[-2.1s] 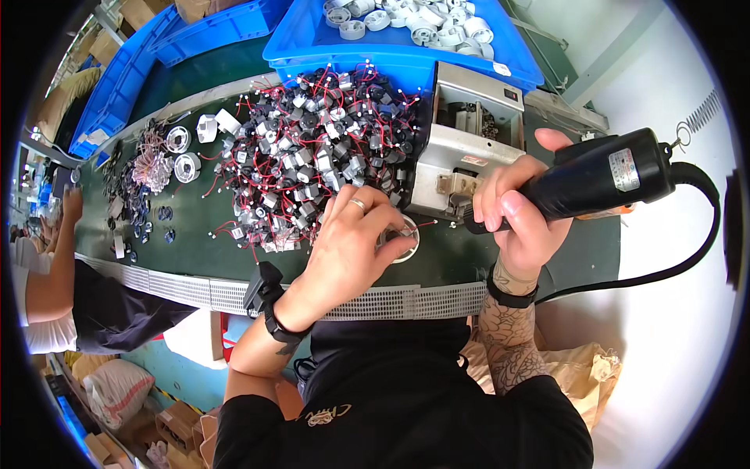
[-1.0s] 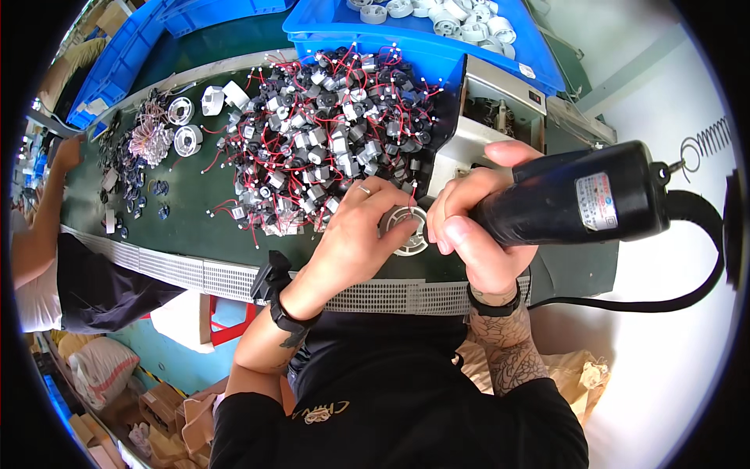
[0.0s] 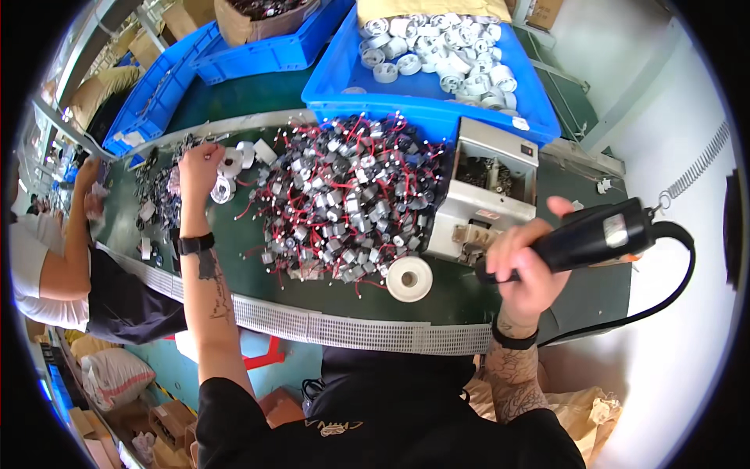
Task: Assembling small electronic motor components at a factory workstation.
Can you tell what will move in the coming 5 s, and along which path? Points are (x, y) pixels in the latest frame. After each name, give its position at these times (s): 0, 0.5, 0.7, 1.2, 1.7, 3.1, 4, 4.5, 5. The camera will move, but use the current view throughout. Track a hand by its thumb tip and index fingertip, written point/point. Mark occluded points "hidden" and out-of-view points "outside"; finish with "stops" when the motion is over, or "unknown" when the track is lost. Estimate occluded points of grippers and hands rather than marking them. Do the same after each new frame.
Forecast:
black electric screwdriver: (577, 240) (551, 233) (549, 232) (585, 235) (575, 234) (585, 245) (573, 246) (570, 242) (564, 254)
white round plastic housing: (230, 162) (250, 169) stops
white round plastic housing: hidden hidden hidden (487, 129) (414, 277) stops
left hand: (225, 149)/(220, 146) (472, 91)/(478, 78) (488, 89)/(494, 84) (485, 157)/(490, 114) (399, 294)/(419, 249) (410, 275)/(417, 270) (408, 274)/(414, 256) stops
right hand: (522, 253)/(555, 192) (483, 250)/(517, 196) (478, 250)/(512, 197) (524, 243)/(556, 193) (515, 245)/(547, 190) (516, 238)/(556, 196) (509, 238)/(548, 197) (509, 240)/(545, 194) (512, 248)/(550, 205)

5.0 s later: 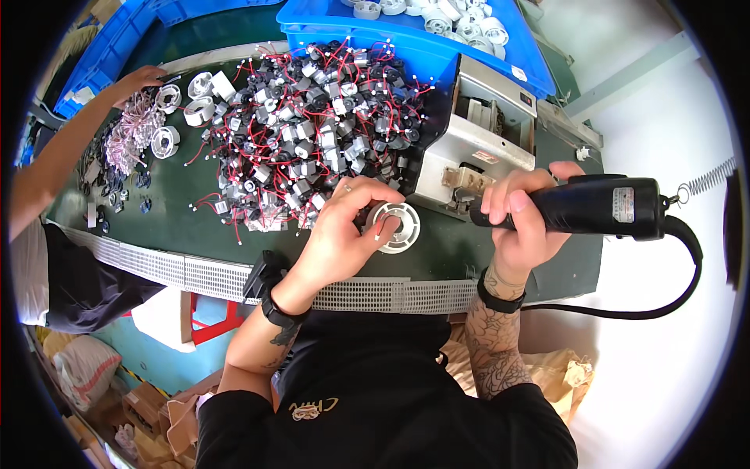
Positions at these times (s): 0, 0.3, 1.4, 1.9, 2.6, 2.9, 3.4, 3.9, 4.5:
black electric screwdriver: (577, 206) (578, 207) (575, 221) (575, 226) (568, 214) (571, 222) stops
right hand: (520, 194)/(560, 153) (525, 186)/(570, 153) (523, 196)/(570, 166) (528, 196)/(577, 161) (526, 194)/(570, 157) (536, 191)/(583, 158) (541, 187)/(588, 151) (549, 195)/(601, 159) (549, 196)/(598, 157)

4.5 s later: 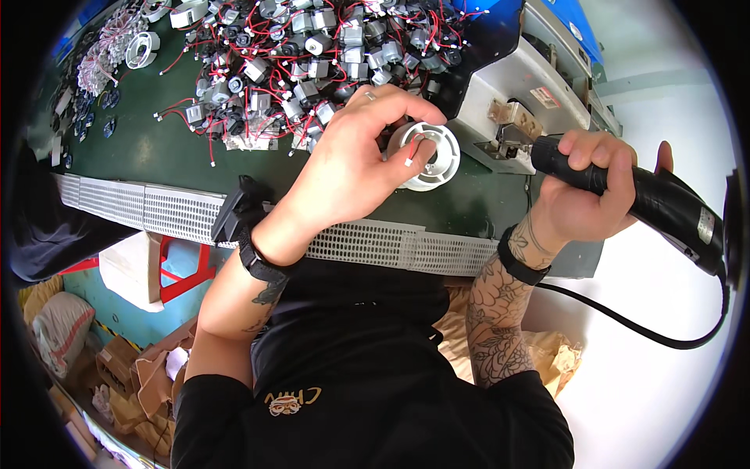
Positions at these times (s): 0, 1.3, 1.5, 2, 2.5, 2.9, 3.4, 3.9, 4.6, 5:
black electric screwdriver: (636, 193) (627, 197) (627, 201) (614, 217) (614, 219) (619, 216) (617, 212) (635, 202) (638, 233) (642, 240)
left hand: (421, 147)/(433, 121) (426, 141)/(433, 115) (434, 153)/(431, 115) (483, 253)/(489, 229) (498, 232)/(497, 204) (501, 234)/(501, 207) (493, 244)/(497, 215) (523, 162)/(559, 120) (562, 49)/(586, 59) (562, 47)/(582, 52)
right hand: (623, 158)/(660, 136) (632, 175)/(661, 160) (631, 179)/(657, 165) (614, 196)/(635, 170) (612, 195)/(633, 172) (611, 191)/(640, 171) (607, 187)/(637, 168) (606, 179)/(632, 154) (611, 199)/(629, 182) (623, 212)/(636, 196)

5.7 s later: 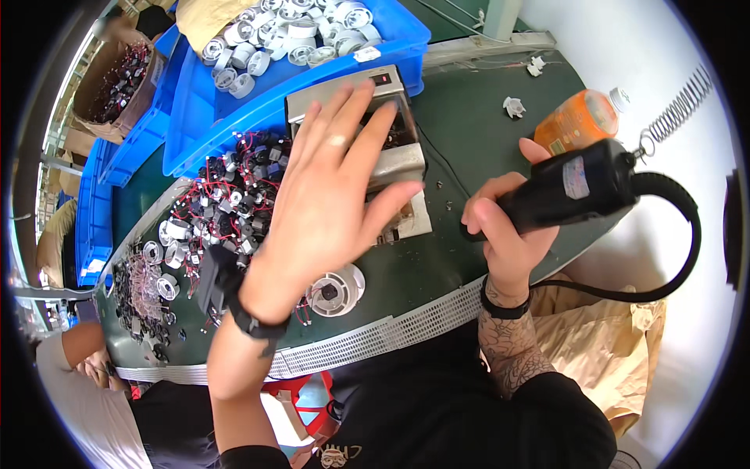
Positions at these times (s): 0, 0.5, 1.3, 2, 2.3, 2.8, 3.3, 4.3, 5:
black electric screwdriver: (560, 190) (551, 180) (474, 163) (454, 196) (371, 277) (324, 306) (351, 259) (480, 147) (476, 162)
white round plastic housing: (332, 292) (349, 286) (339, 288) (337, 288) (337, 289) (334, 292) (333, 290) (177, 286) hidden
left hand: (403, 183)/(386, 116) (350, 276)/(349, 257) (334, 291)/(317, 269) (330, 284)/(320, 268) (332, 283)/(320, 268) (332, 284)/(319, 269) (330, 287)/(319, 269) (184, 283)/(160, 276) (193, 182)/(183, 158)
right hand: (469, 203)/(515, 141) (470, 199)/(510, 134) (367, 208)/(390, 109) (366, 245)/(380, 111) (316, 304)/(321, 132) (296, 320)/(246, 239) (292, 324)/(273, 303) (364, 216)/(378, 119) (382, 243)/(382, 132)

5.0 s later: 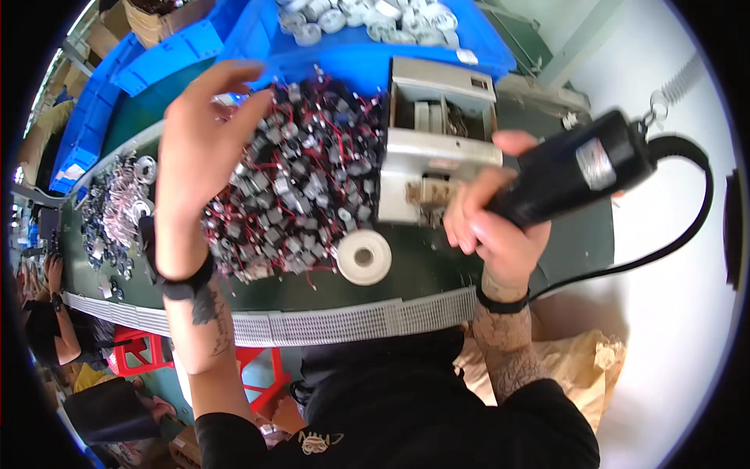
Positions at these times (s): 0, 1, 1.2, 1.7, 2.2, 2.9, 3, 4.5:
black electric screwdriver: (565, 174) (552, 182) (569, 187) (550, 185) (543, 187) (543, 181) (551, 182) (507, 240)
white round plastic housing: hidden (396, 1) (369, 221) (365, 259) (360, 265) stops
left hand: (262, 94)/(257, 68) (380, 17)/(376, 2) (343, 232)/(370, 194) (389, 294)/(363, 263) (274, 172)/(268, 161) (360, 235)/(354, 224) (369, 239)/(363, 228) (357, 257)/(355, 244)
right hand: (470, 214)/(493, 126) (480, 226)/(495, 146) (497, 219)/(516, 139) (482, 223)/(501, 138) (482, 222)/(498, 142) (474, 217)/(491, 136) (473, 222)/(491, 136) (392, 279)/(432, 165)

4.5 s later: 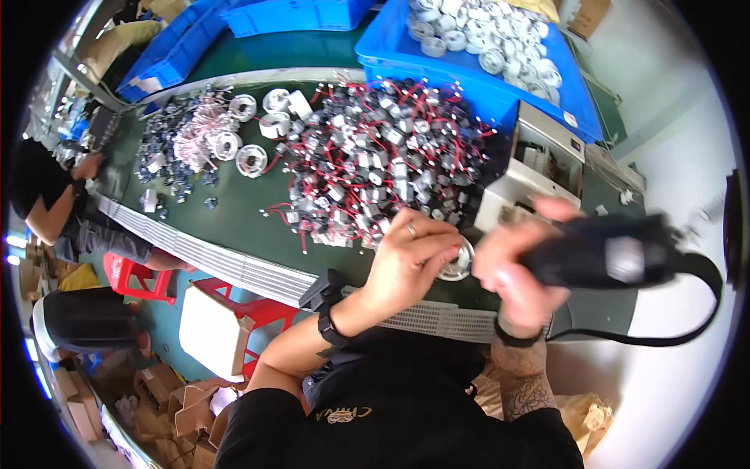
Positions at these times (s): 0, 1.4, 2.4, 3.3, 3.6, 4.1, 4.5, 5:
black electric screwdriver: (592, 254) (590, 237) (598, 240) (622, 243) (629, 249) (612, 230) (608, 248) (573, 251)
white round plastic housing: (454, 258) hidden (270, 134) stops
white round plastic housing: hidden (477, 14) (460, 258) (460, 258) (457, 256) (450, 254) stops
left hand: (451, 249)/(455, 237) (478, 38)/(478, 7) (382, 202)/(379, 183) (461, 253)/(469, 243) (454, 252)/(464, 246) (446, 250)/(453, 231) stops
right hand: (506, 265)/(560, 193) (530, 244)/(561, 197) (539, 248)/(567, 198) (562, 242)/(595, 195) (570, 230)/(609, 191) (550, 220)/(587, 182) (513, 252)/(566, 176) (478, 254)/(522, 192)

